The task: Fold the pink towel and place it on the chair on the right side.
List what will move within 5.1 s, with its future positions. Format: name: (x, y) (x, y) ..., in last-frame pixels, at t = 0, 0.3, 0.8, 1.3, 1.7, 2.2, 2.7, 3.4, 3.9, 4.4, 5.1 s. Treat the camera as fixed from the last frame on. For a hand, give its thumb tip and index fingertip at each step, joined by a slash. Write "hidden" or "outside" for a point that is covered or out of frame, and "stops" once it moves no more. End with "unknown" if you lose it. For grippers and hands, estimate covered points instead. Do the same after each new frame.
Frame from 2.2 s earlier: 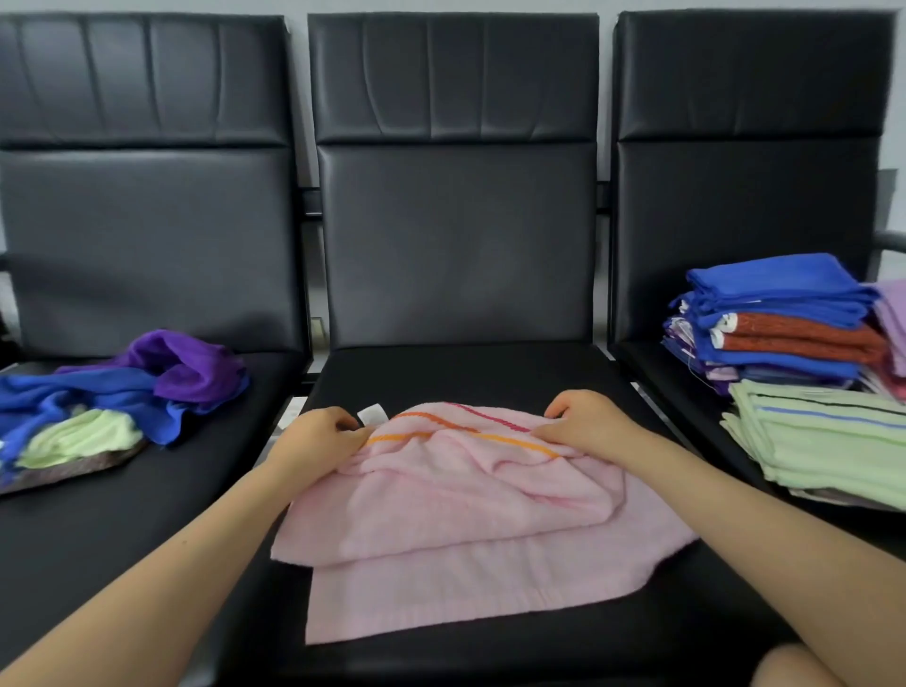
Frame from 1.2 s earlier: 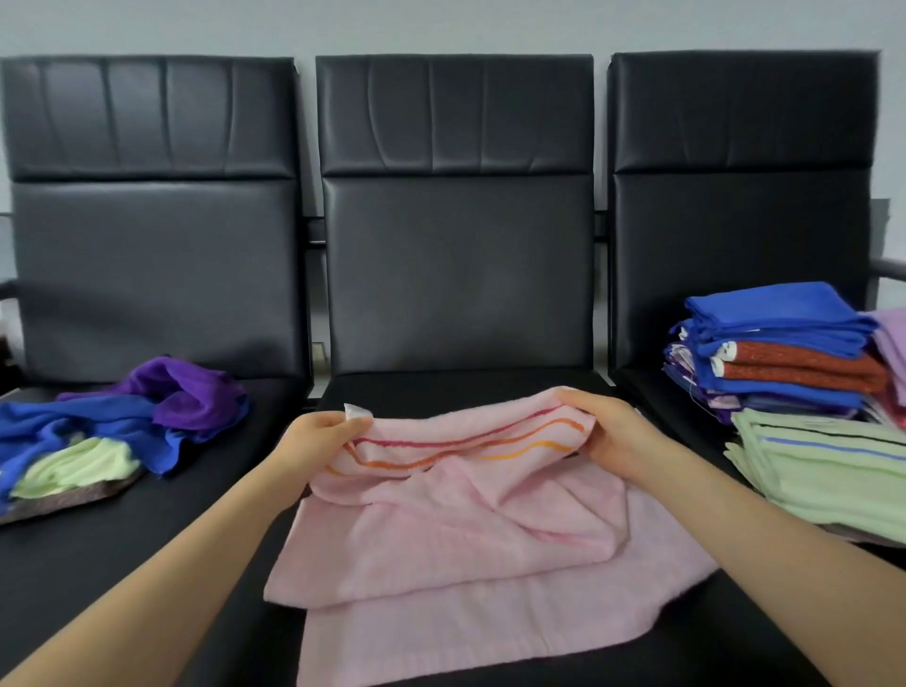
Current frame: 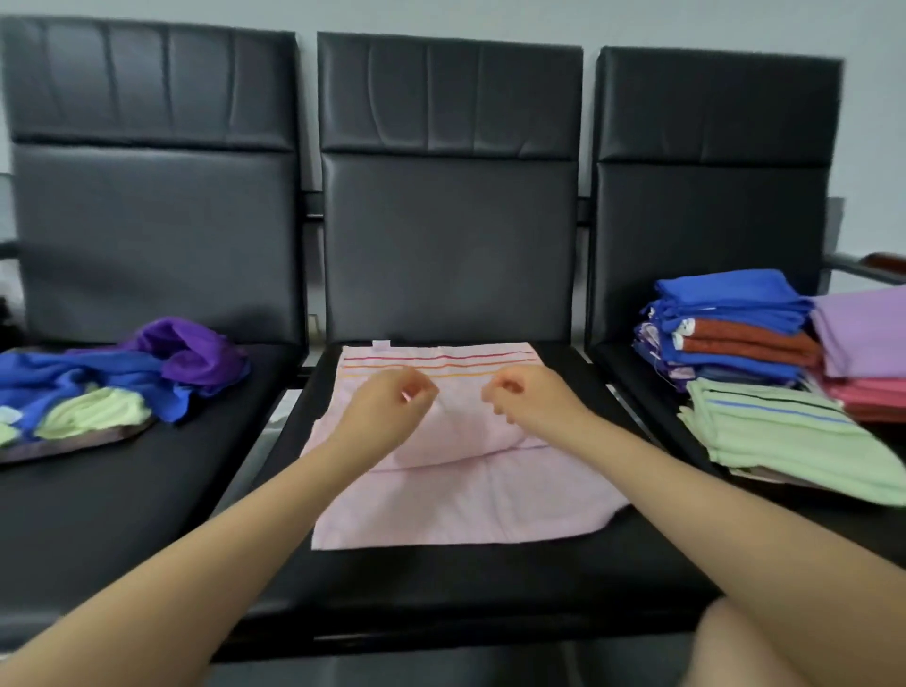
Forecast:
pink striped towel: (456, 450) (456, 450) (458, 439) (461, 430) (489, 479) (474, 489) (463, 499) (473, 483) (468, 487) (466, 503) (469, 504)
left hand: (429, 391)/(439, 398) (444, 513)/(427, 515) (420, 429)/(414, 439) (349, 383)/(356, 413) (367, 325)/(401, 338) (371, 355)/(377, 369) (363, 403)/(364, 421) (352, 327)/(361, 346) (346, 355)/(359, 358) (350, 395)/(355, 397) (353, 413)/(344, 406)
right hand: (487, 395)/(486, 409) (508, 520)/(510, 509) (489, 483)/(509, 476) (577, 411)/(564, 415) (614, 330)/(607, 341) (599, 357)/(590, 366) (530, 402)/(539, 427) (579, 309)/(579, 315) (545, 371)/(550, 386) (553, 392)/(551, 402) (562, 413)/(564, 399)

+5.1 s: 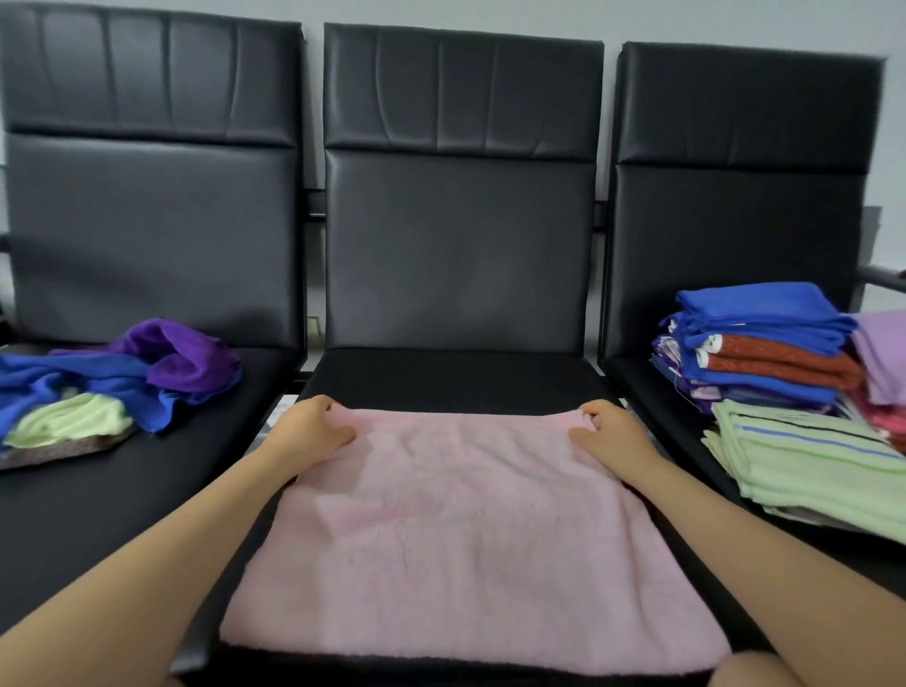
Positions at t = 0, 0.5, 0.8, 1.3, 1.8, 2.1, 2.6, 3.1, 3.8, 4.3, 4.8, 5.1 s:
pink striped towel: (470, 531) (468, 500) (466, 456) (471, 407) (473, 557) (474, 571) (459, 529) (454, 521) (451, 527) (448, 499) (453, 495) (458, 509)
left hand: (348, 427)/(339, 419) (348, 362)/(346, 378) (284, 272)/(312, 288) (176, 35)/(234, 77) (326, 330)/(332, 372) (303, 399)/(320, 408) (318, 383)/(328, 391) (332, 403)/(320, 384) (427, 636)/(432, 597) (415, 548)/(418, 523) (320, 491)/(304, 522) (312, 498)/(292, 537)
right hand: (574, 433)/(577, 418) (589, 376)/(587, 374) (641, 279)/(628, 288) (701, 133)/(666, 152) (611, 336)/(602, 343) (579, 401)/(580, 405) (564, 380)/(561, 387) (554, 395)/(547, 380) (510, 667)/(503, 626) (478, 598)/(513, 587) (605, 477)/(626, 500) (610, 494)/(607, 526)

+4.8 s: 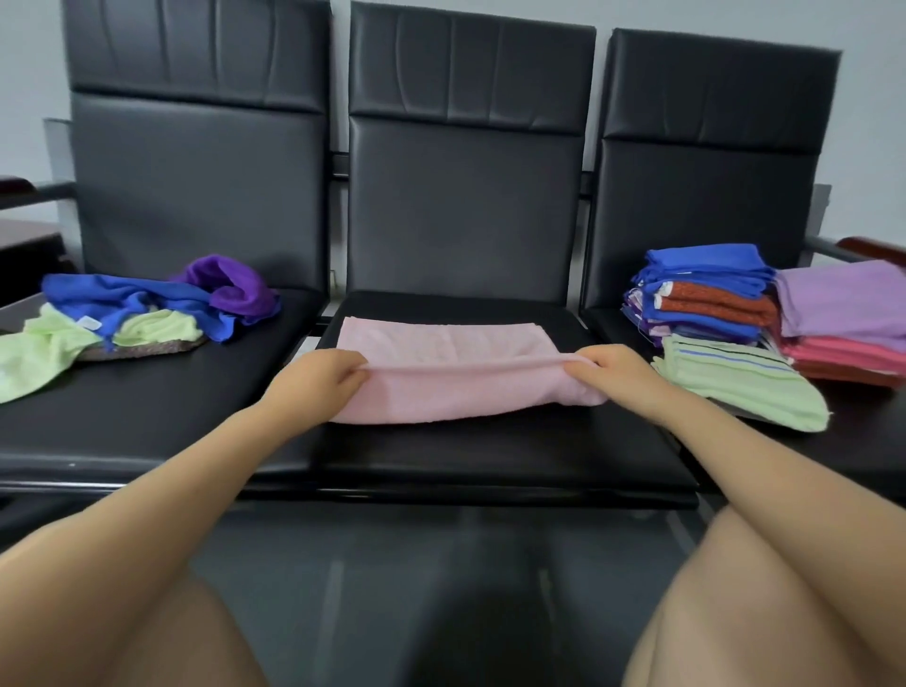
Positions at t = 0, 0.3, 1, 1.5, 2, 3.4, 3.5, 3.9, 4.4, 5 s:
pink striped towel: (456, 374) (461, 384) (475, 394) (462, 385) (462, 382) (465, 391) (461, 387) (428, 387) (434, 396) (564, 395)
left hand: (362, 368)/(351, 388) (357, 371)/(345, 393) (363, 339)/(377, 341) (364, 324)/(364, 331) (363, 342)/(346, 328) (450, 358)/(450, 370) (443, 339)/(448, 349) (379, 349)/(381, 365) (402, 362)/(387, 373) (502, 360)/(517, 371)
right hand: (564, 364)/(579, 384) (567, 376)/(565, 401) (570, 353)/(566, 363) (550, 358)/(546, 369) (550, 367)/(578, 376) (530, 373)/(531, 379) (524, 364)/(521, 368) (479, 364)/(486, 377) (457, 380)/(463, 379) (580, 350)/(575, 360)

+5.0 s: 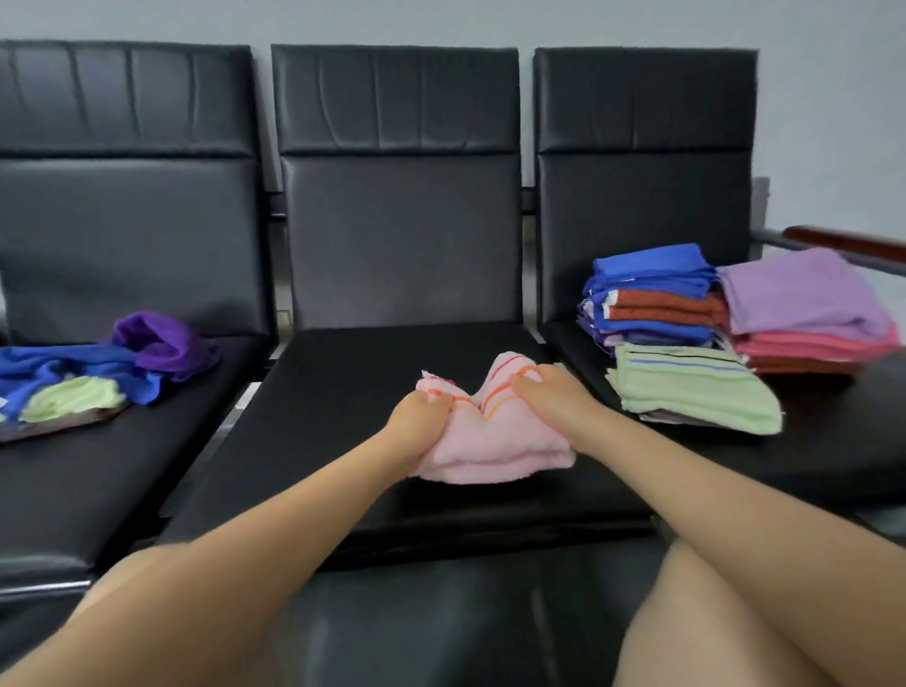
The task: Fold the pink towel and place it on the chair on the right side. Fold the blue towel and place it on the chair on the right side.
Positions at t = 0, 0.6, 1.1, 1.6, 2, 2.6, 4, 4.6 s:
pink striped towel: (493, 431) (681, 374) (682, 366) stops
blue towel: (74, 365) (74, 365) (74, 365) (74, 365) (74, 365) (17, 373) (348, 359) (407, 417)
left hand: (438, 394)/(458, 403) (636, 366)/(618, 358) (445, 333)/(447, 343) (54, 393)/(67, 403) outside outside (220, 285)/(253, 304) (384, 374)/(382, 395)
right hand: (517, 375)/(515, 385) (723, 369)/(737, 360) (533, 331)/(534, 336) (238, 383)/(239, 396) (73, 382)/(84, 398) (31, 360)/(50, 364) (329, 259)/(356, 286) (426, 358)/(430, 375)

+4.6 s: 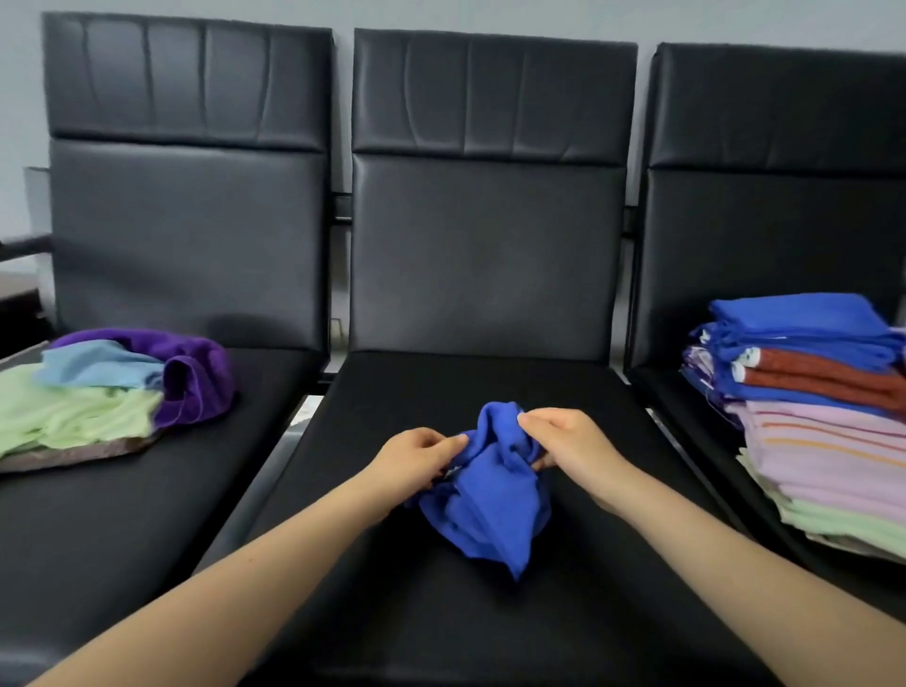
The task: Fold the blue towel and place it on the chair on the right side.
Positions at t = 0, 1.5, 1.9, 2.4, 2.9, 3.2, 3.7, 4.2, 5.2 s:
blue towel: (488, 489) (424, 491) (417, 467) hidden (490, 596) (482, 560) (466, 547) (466, 547) (484, 499)
left hand: (467, 433)/(460, 457) (309, 326)/(320, 335) (272, 297)/(299, 303) (300, 146)/(332, 164) (348, 339)/(356, 333) (354, 375)/(362, 375) (395, 395)/(388, 376) (497, 550)/(497, 556) (409, 503)/(407, 493)
right hand: (520, 418)/(526, 444) (487, 446)/(500, 447) (558, 359)/(525, 361) (692, 214)/(676, 241) (600, 365)/(591, 366) (567, 390)/(568, 399) (578, 438)/(584, 414) (544, 654)/(555, 618) (645, 463)/(635, 469)

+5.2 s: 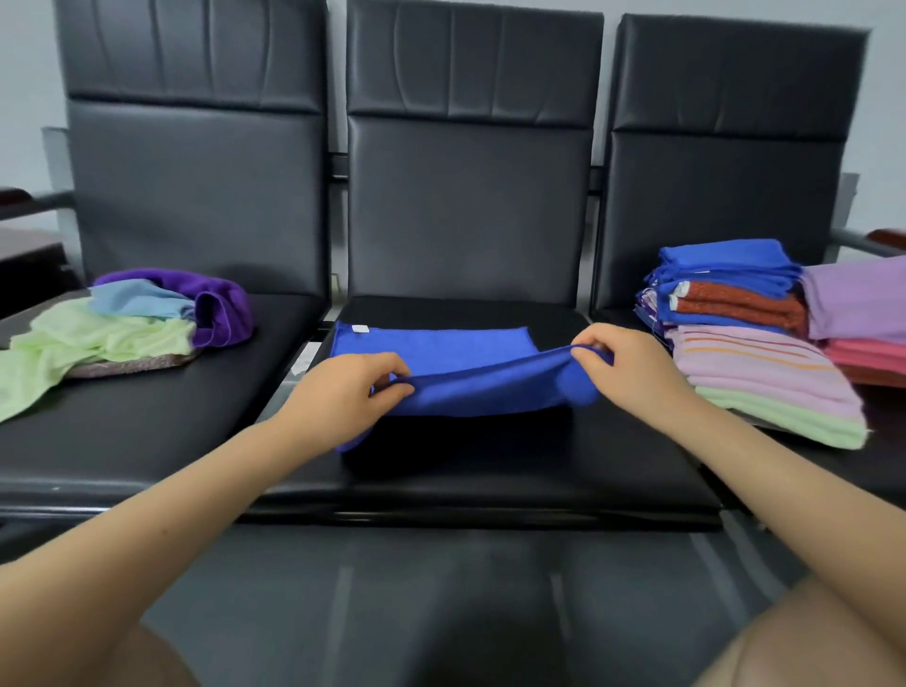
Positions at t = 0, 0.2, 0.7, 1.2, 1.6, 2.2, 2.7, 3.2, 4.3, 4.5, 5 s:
blue towel: (460, 375) (457, 387) (462, 378) (457, 410) (450, 386) (444, 393) (449, 386) (471, 385) (449, 393) (447, 392) (425, 391)
left hand: (405, 376)/(403, 373) (375, 381)/(380, 377) (349, 377)/(327, 406) (342, 357)/(346, 370) (341, 326)/(346, 337) (347, 336)/(335, 335) (344, 374)/(338, 364) (365, 376)/(365, 370) (442, 365)/(429, 368) (448, 342)/(441, 350) (382, 340)/(386, 332)
right hand: (578, 349)/(571, 354) (587, 364)/(588, 378) (612, 367)/(603, 379) (565, 350)/(557, 362) (550, 325)/(550, 338) (536, 347)/(549, 343) (528, 375)/(557, 379) (579, 345)/(587, 355) (501, 370)/(498, 370) (502, 367)/(501, 359) (485, 368)/(485, 355)

